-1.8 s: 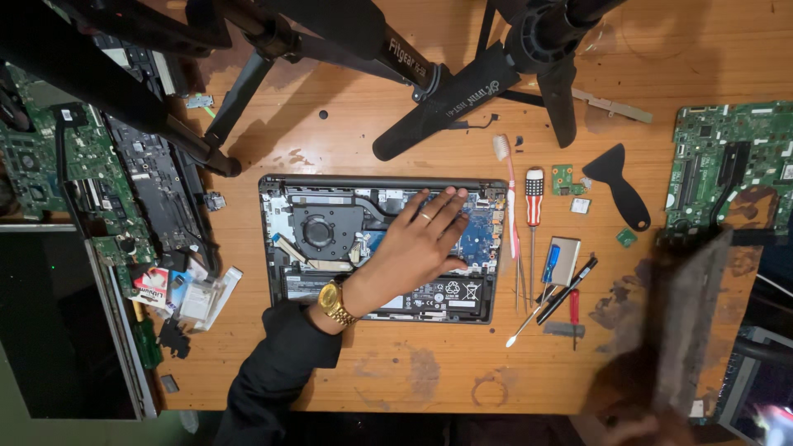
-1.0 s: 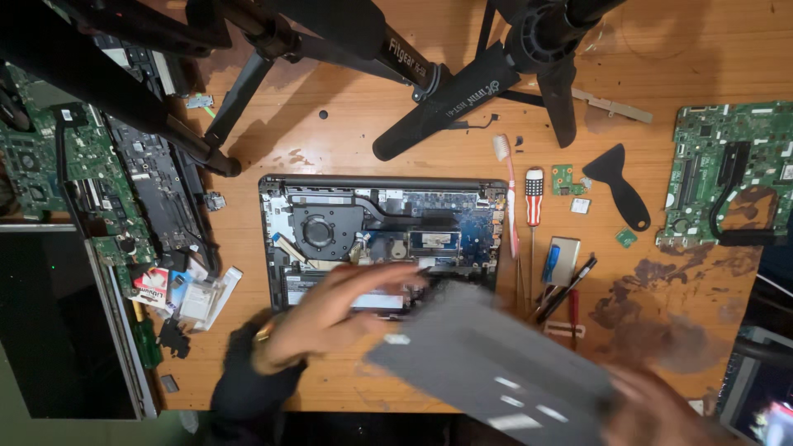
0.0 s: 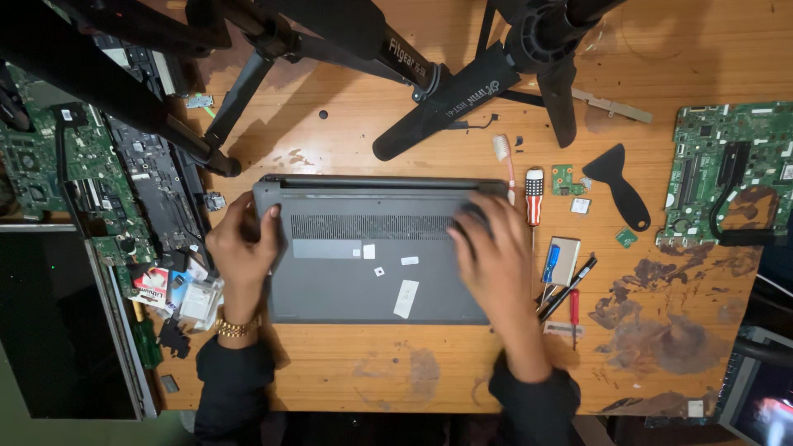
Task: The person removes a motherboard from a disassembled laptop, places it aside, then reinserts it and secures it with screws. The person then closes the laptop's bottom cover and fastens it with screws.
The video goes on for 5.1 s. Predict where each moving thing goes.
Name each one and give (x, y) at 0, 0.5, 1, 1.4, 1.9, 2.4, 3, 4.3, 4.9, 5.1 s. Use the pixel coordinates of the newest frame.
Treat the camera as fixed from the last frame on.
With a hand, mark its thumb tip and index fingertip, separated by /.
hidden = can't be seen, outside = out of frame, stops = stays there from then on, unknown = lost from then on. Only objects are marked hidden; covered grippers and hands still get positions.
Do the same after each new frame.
screwdriver with stars-and-stripes handle: (534, 211) (534, 211) (534, 211) (534, 211) (534, 211) (534, 211) (534, 211) (530, 209) (609, 318) (581, 274)
left hand: (272, 206)/(254, 190) (274, 204)/(257, 190) (276, 205)/(258, 191) (357, 254)/(329, 216) (385, 326)/(392, 260) (385, 324)/(396, 262) (387, 323)/(398, 260) (469, 239)/(459, 176) (492, 222)/(503, 210) (489, 214)/(516, 210)
right hand: (452, 231)/(461, 215) (476, 241)/(481, 226) (476, 242)/(478, 237) (472, 248)/(479, 248) (429, 289)/(451, 274) (402, 314)/(402, 273) (429, 328)/(424, 298) (528, 215)/(542, 212) (592, 313)/(626, 297) (561, 261)/(597, 258)

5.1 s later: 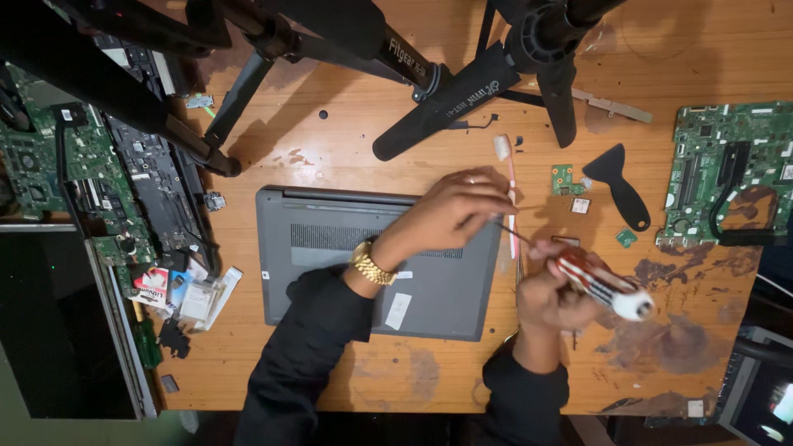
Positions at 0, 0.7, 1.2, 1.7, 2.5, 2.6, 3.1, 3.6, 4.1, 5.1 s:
screwdriver with stars-and-stripes handle: (579, 274) (539, 246) (527, 251) (521, 256) (545, 249) (544, 250) (532, 254) (538, 255) (529, 264) (531, 255)
left hand: (487, 214)/(514, 210) (495, 228)/(500, 220) (495, 228)/(496, 221) (482, 226)/(500, 223) (482, 224)/(498, 218) (489, 231)/(502, 216) (483, 224)/(501, 220) (491, 230)/(502, 219) stops
right hand: (559, 261)/(594, 258) (519, 232)/(532, 225) (493, 233)/(505, 221) (494, 235)/(501, 228) (507, 230)/(511, 225) (508, 233)/(508, 226) (497, 240)/(506, 234) (505, 238)/(509, 233) (502, 238)/(511, 233) (526, 258)/(541, 235)

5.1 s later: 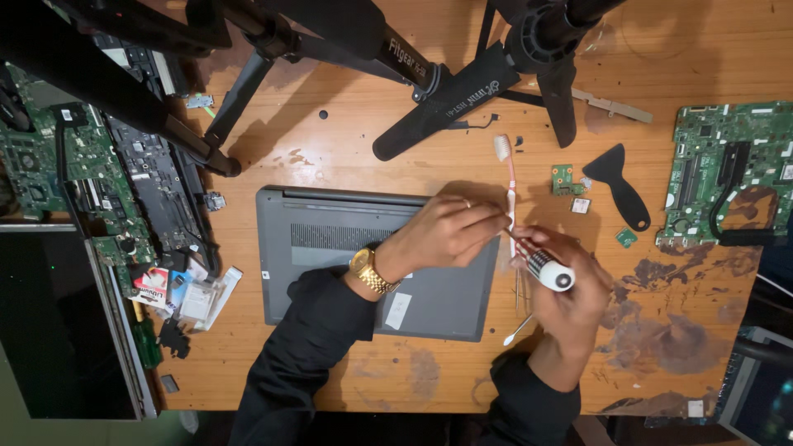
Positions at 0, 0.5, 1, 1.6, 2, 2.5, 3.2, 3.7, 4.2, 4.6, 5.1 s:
screwdriver with stars-and-stripes handle: (532, 255) (534, 260) (539, 257) (542, 268) (561, 305) (533, 346) (544, 352) (546, 354) (532, 354) (540, 352) (540, 348)
left hand: (493, 229)/(505, 224) (484, 229)/(515, 214) (490, 234)/(507, 220) (484, 227)/(510, 226) (497, 262)/(508, 270) (479, 306)/(498, 301) (481, 304)/(499, 302) (495, 315)/(500, 277) (488, 310)/(488, 285) (491, 307)/(492, 298) (497, 308)/(493, 301)
right hand: (527, 259)/(542, 235) (532, 254)/(547, 236) (527, 250)/(559, 226) (508, 254)/(526, 233) (528, 291)/(551, 275) (518, 332)/(542, 320) (513, 331)/(535, 319) (528, 344)/(530, 321) (519, 349)/(513, 326) (499, 332)/(544, 325) (519, 338)/(537, 322)

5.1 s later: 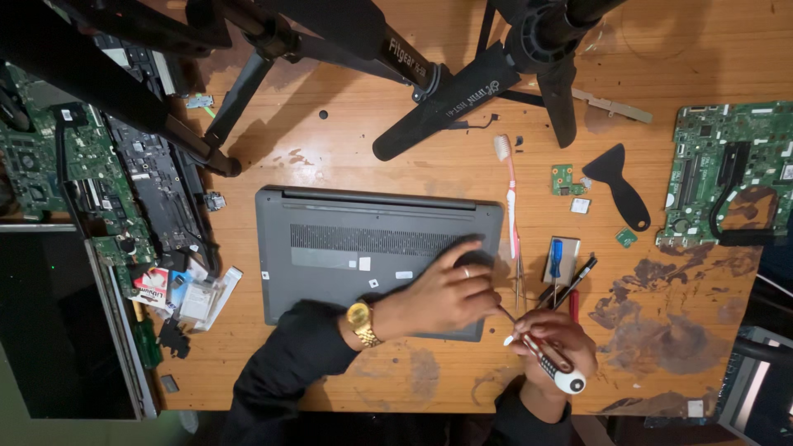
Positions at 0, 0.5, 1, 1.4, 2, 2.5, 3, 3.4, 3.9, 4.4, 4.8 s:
screwdriver with stars-and-stripes handle: (539, 351) (532, 357) (532, 362) (531, 363) (533, 361) (523, 375) (523, 377) (527, 375) (531, 382) (520, 395) (508, 406)
left hand: (496, 310)/(493, 303) (487, 306)/(493, 301) (484, 315)/(497, 309) (486, 309)/(497, 310) (493, 318)/(504, 311) (485, 321)/(494, 315) (489, 324)/(499, 316) (489, 323)/(502, 315) (487, 319)/(500, 319) (471, 356)/(476, 356) (464, 362)/(482, 361)
right hand: (519, 341)/(537, 325) (504, 351)/(521, 329) (504, 357)/(523, 333) (511, 351)/(521, 334) (506, 351)/(522, 337) (494, 361)/(520, 344) (492, 364)/(515, 347) (494, 369)/(517, 343) (506, 373)/(522, 351) (496, 397)/(503, 376) (485, 405)/(496, 383)

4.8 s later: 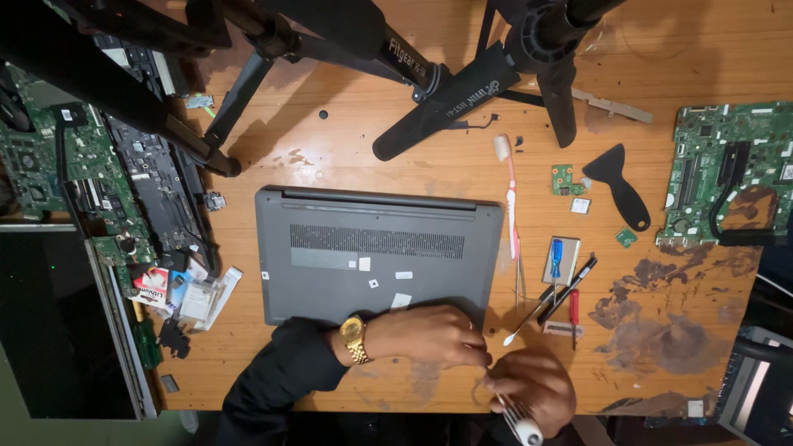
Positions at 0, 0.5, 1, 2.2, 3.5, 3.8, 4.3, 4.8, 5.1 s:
screwdriver with stars-and-stripes handle: (509, 406) (521, 419) (523, 421) (503, 423) (508, 424) stops
right hand: (486, 406)/(497, 384) (500, 416)/(503, 393) (501, 413)/(505, 392) (490, 416)/(492, 401) (483, 419)/(497, 397) (485, 417)/(496, 394) (479, 426)/(500, 400) (487, 418)/(490, 396) (491, 418)/(506, 395)

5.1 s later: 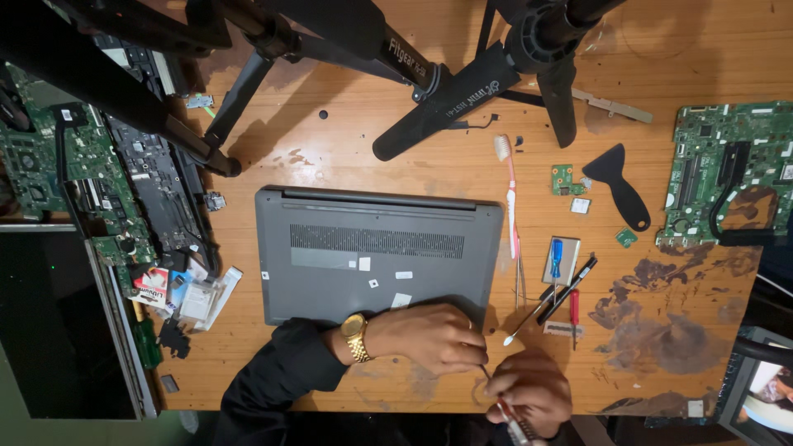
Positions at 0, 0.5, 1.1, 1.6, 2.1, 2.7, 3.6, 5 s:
screwdriver with stars-and-stripes handle: (511, 419) (474, 424) (424, 420) (422, 418) (420, 419) (425, 420) (428, 409) (339, 404)
left hand: (474, 369)/(474, 360) (420, 357)/(426, 358) (406, 359)/(407, 353) (404, 359)/(408, 353) (406, 365)/(409, 357) (402, 354)/(406, 348) (406, 354)/(406, 349) (336, 338)/(344, 306)
right hand: (491, 418)/(506, 394) (445, 417)/(461, 399) (422, 406)/(417, 395) (410, 412)/(413, 395) (411, 408)/(407, 397) (403, 419)/(420, 398) (420, 404)/(425, 388) (343, 393)/(336, 379)

